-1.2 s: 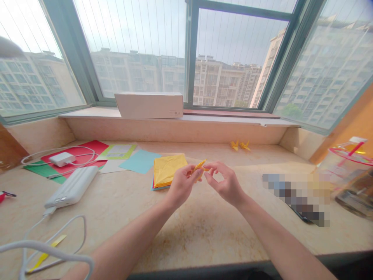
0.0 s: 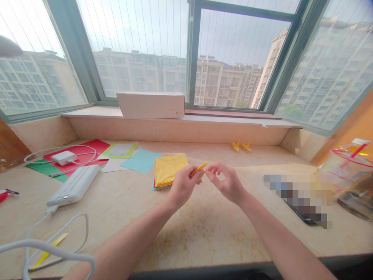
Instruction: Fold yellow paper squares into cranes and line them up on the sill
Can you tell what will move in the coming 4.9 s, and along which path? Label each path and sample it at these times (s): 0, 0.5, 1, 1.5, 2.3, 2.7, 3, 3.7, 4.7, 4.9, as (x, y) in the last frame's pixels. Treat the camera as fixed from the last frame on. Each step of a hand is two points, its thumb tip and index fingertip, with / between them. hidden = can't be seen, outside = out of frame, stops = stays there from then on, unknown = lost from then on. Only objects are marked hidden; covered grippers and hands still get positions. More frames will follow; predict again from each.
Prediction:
yellow paper crane: (200, 169) (200, 166) (203, 169) (200, 167) (201, 169) (203, 173) (202, 177) (202, 178) (203, 174) (202, 172)
right hand: (208, 173)/(207, 173) (209, 175)/(205, 174) (211, 174)/(208, 174) (207, 177)/(206, 174) (209, 174)/(206, 171) (209, 170)/(208, 166) (209, 170)/(205, 169) (207, 173)/(204, 172) (209, 172)/(207, 171) (208, 173)/(208, 173)

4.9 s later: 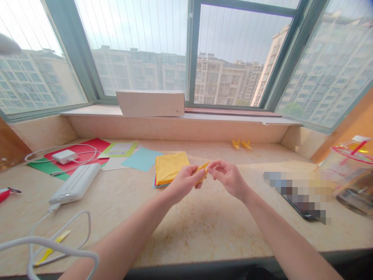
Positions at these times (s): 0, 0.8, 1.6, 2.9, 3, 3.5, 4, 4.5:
left hand: (208, 169)/(205, 180) (207, 169)/(204, 171) (207, 169)/(205, 170) (205, 169)/(206, 172) (205, 170)/(206, 171) (207, 171)/(207, 173) (206, 169)/(206, 172) (205, 168)/(203, 176)

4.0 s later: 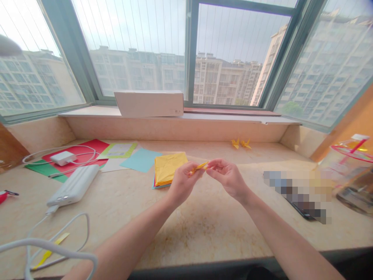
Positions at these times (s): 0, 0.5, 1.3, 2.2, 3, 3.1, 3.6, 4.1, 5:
right hand: (207, 171)/(208, 167) (207, 170)/(206, 166) (207, 170)/(207, 170) (210, 166)/(206, 169) (207, 170)/(206, 172) (207, 169)/(206, 172) (208, 169)/(207, 173) (206, 171)/(204, 174) (213, 161)/(208, 162)

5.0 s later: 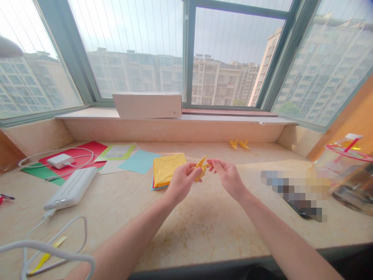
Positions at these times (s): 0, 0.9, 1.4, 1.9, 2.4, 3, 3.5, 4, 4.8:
yellow paper crane: (202, 166) (205, 162) (206, 161) (206, 163) (204, 163) (202, 164) (205, 165) (209, 165) (204, 166)
left hand: (204, 168)/(204, 169) (206, 170)/(205, 179) (205, 170)/(204, 177) (202, 169)/(202, 176) (203, 169)/(201, 173) (201, 167)/(199, 172) (200, 165)/(198, 174) (202, 166)/(199, 174) (201, 167)/(200, 166)
right hand: (212, 162)/(206, 163) (205, 168)/(203, 170) (206, 165)/(204, 166) (205, 167)/(202, 170) (213, 163)/(205, 173) (206, 168)/(201, 166) (213, 160)/(210, 169) (218, 156)/(216, 164) (207, 166)/(206, 167)

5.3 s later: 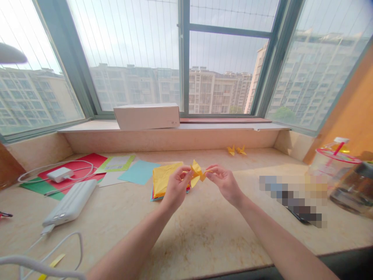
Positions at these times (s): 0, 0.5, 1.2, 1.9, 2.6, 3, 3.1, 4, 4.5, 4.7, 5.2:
yellow paper crane: (198, 173) (203, 184) (208, 176) (211, 173) (203, 164) (194, 174) (193, 174) (198, 179) (217, 143) (218, 145) (221, 148)
left hand: (195, 171)/(194, 173) (203, 181)/(203, 185) (209, 184)/(207, 195) (205, 180)/(206, 189) (193, 171)/(188, 166) (192, 173)/(190, 172) (190, 171)/(189, 172) (192, 176)/(194, 175) (195, 183)/(192, 192) (195, 184)/(192, 194) (194, 186)/(192, 194)
right hand: (206, 174)/(205, 175) (204, 177)/(200, 182) (209, 169)/(208, 174) (215, 165)/(214, 169) (213, 166)/(213, 166) (201, 175)/(201, 168) (200, 176)/(199, 171) (203, 178)/(201, 179) (219, 141)/(218, 142) (218, 143)/(219, 142) (222, 150)/(222, 148)

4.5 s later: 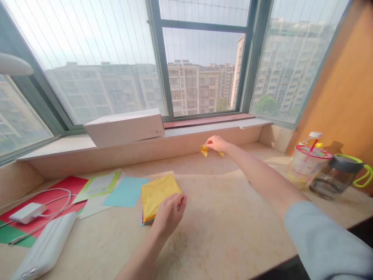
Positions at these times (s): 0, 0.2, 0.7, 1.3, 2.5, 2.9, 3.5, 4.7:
yellow paper crane: (205, 149) (207, 149) (210, 152) stops
yellow paper square: (160, 195) (160, 195) (160, 195) (160, 195) (160, 195) (160, 195) (159, 194) (184, 176)
left hand: (187, 199)/(185, 208) (187, 200)/(185, 211) (186, 202)/(185, 211) (186, 202)/(187, 208) (161, 216)/(165, 216) (156, 214)/(161, 212) (148, 210)/(153, 212) (172, 182)/(174, 182)
right hand: (207, 146)/(206, 147) (207, 147)/(208, 145) (212, 153)/(212, 151) (211, 149)/(212, 146) (216, 183)/(213, 186) (217, 185)/(214, 188) (215, 185)/(212, 188) (193, 179)/(193, 175)

